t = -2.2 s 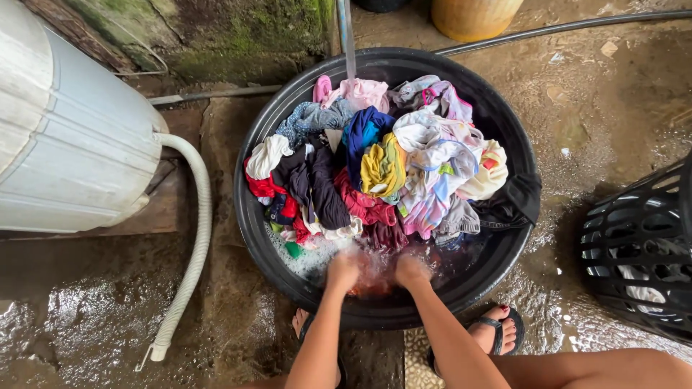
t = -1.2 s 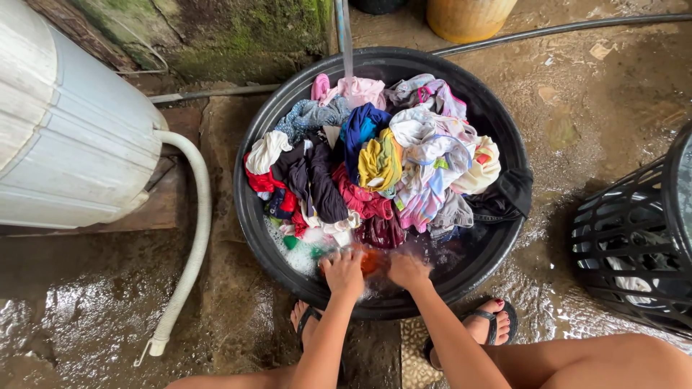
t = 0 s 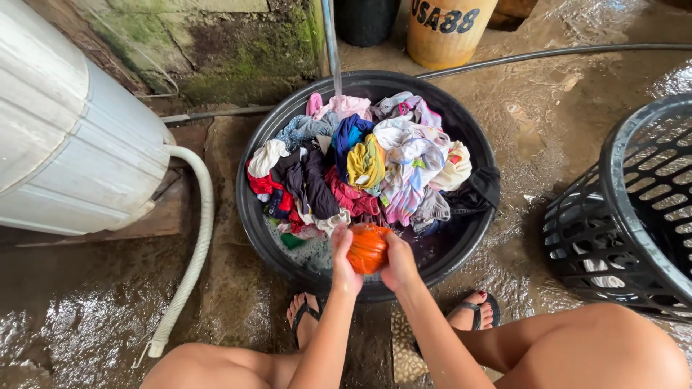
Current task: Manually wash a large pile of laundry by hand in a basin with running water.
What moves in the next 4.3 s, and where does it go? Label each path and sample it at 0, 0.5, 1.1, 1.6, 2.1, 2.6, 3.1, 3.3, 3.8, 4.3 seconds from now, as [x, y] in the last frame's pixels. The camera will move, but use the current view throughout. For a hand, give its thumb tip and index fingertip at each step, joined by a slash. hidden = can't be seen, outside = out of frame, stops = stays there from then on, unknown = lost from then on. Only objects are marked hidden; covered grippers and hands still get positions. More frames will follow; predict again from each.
orange cloth: [368, 249] [387, 251] [390, 238] [648, 209] [628, 283] stops
dark navy garment: [316, 188] [316, 188] [316, 188] [316, 188] [316, 184] [372, 235] [377, 255] [373, 269] [354, 254] [367, 248]
left hand: [352, 233]/[351, 224] [388, 228]/[388, 236] [379, 227]/[390, 229] [370, 214]/[358, 208] [349, 221]/[336, 202] [359, 223]/[349, 201] [357, 272]/[366, 256] [356, 276]/[363, 263] [343, 242]/[359, 244] [349, 239]/[358, 242]
right hand: [386, 233]/[374, 228] [401, 222]/[396, 229] [384, 234]/[391, 237] [650, 245]/[651, 218] [431, 217]/[434, 206] [399, 221]/[394, 213] [377, 270]/[384, 251] [386, 272]/[386, 263] [354, 261]/[354, 256] [373, 237]/[385, 234]

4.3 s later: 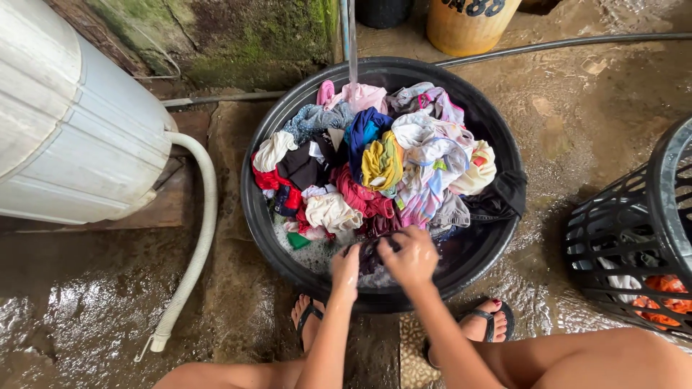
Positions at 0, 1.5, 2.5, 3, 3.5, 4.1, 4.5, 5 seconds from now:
dark navy garment: [373, 255] [362, 264] [373, 254] [343, 268] [368, 249] [375, 273] [373, 261] [393, 244]
left hand: [355, 240]/[364, 243] [358, 248]/[365, 248] [359, 263]/[350, 261] [352, 239]/[360, 244] [350, 242]/[328, 238] [358, 275]/[357, 261] [382, 287]/[360, 240] [376, 253]/[369, 223]
right hand: [381, 242]/[394, 240] [375, 246]/[381, 255] [398, 263]/[400, 252] [341, 261]/[352, 264] [385, 256]/[403, 244] [390, 275]/[396, 261] [375, 261]/[376, 240] [433, 230]/[432, 230]

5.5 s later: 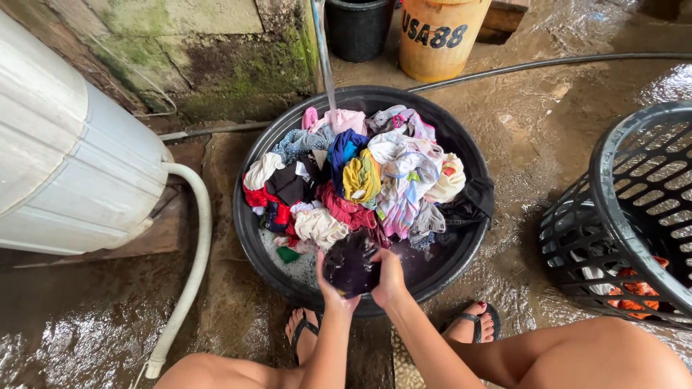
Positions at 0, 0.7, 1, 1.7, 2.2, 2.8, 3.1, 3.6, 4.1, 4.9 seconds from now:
dark navy garment: [353, 265] [376, 245] [381, 255] outside hidden hidden hidden hidden hidden hidden
cream white garment: [320, 227] [320, 227] [320, 227] [336, 224] [365, 255] [368, 282] [375, 270] [374, 251] [363, 259] [371, 261]
left hand: [321, 251]/[342, 242] [350, 227]/[362, 231] [369, 239]/[376, 243] [334, 238]/[317, 213] [366, 271]/[363, 249] [361, 278]/[355, 283] [358, 284]/[353, 271] [378, 259]/[374, 250] [353, 254]/[360, 261] [358, 267]/[348, 261]
right hand: [376, 252]/[368, 254] [379, 230]/[384, 233] [376, 246]/[386, 243] [602, 222]/[632, 231] [370, 266]/[371, 244] [385, 277]/[388, 275] [375, 243]/[376, 244] [374, 268]/[376, 251] [361, 268]/[363, 263] [380, 265]/[387, 263]

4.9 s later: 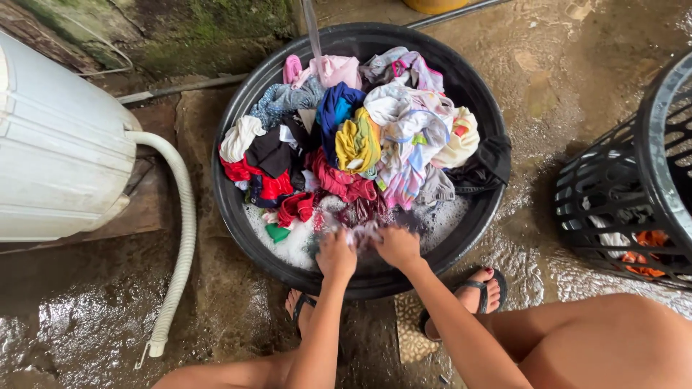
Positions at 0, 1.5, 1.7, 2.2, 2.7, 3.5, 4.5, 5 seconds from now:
cream white garment: [365, 234] [362, 248] [381, 230] [382, 219] [375, 227] hidden hidden hidden
small red garment: [296, 207] [296, 207] [296, 207] [296, 207] [296, 207] [336, 225] [336, 235] [342, 223]
left hand: [352, 239]/[342, 232] [366, 267]/[353, 226] [379, 251]/[369, 220] [404, 220]/[383, 199] [377, 205]/[376, 210] [370, 247]/[368, 239] [336, 220]/[348, 227] [337, 228]/[326, 224]
right hand: [376, 237]/[383, 233] [367, 238]/[366, 230] [405, 210]/[404, 197] [390, 204]/[380, 200] [385, 214]/[373, 209] [407, 215]/[397, 203] [326, 239]/[326, 240] [367, 217]/[376, 217]

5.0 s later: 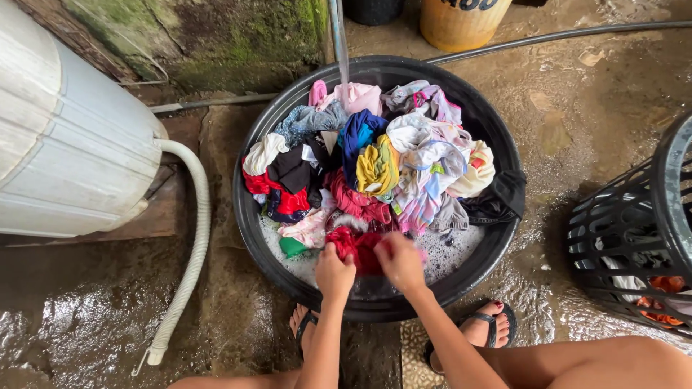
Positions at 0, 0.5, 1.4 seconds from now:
small red garment: [359, 249] [362, 272] [363, 247]
left hand: [351, 252]/[341, 248] [349, 259]/[344, 255] [359, 266]/[356, 243]
right hand: [382, 244]/[392, 245] [371, 266]/[371, 264] [378, 266]/[381, 249]

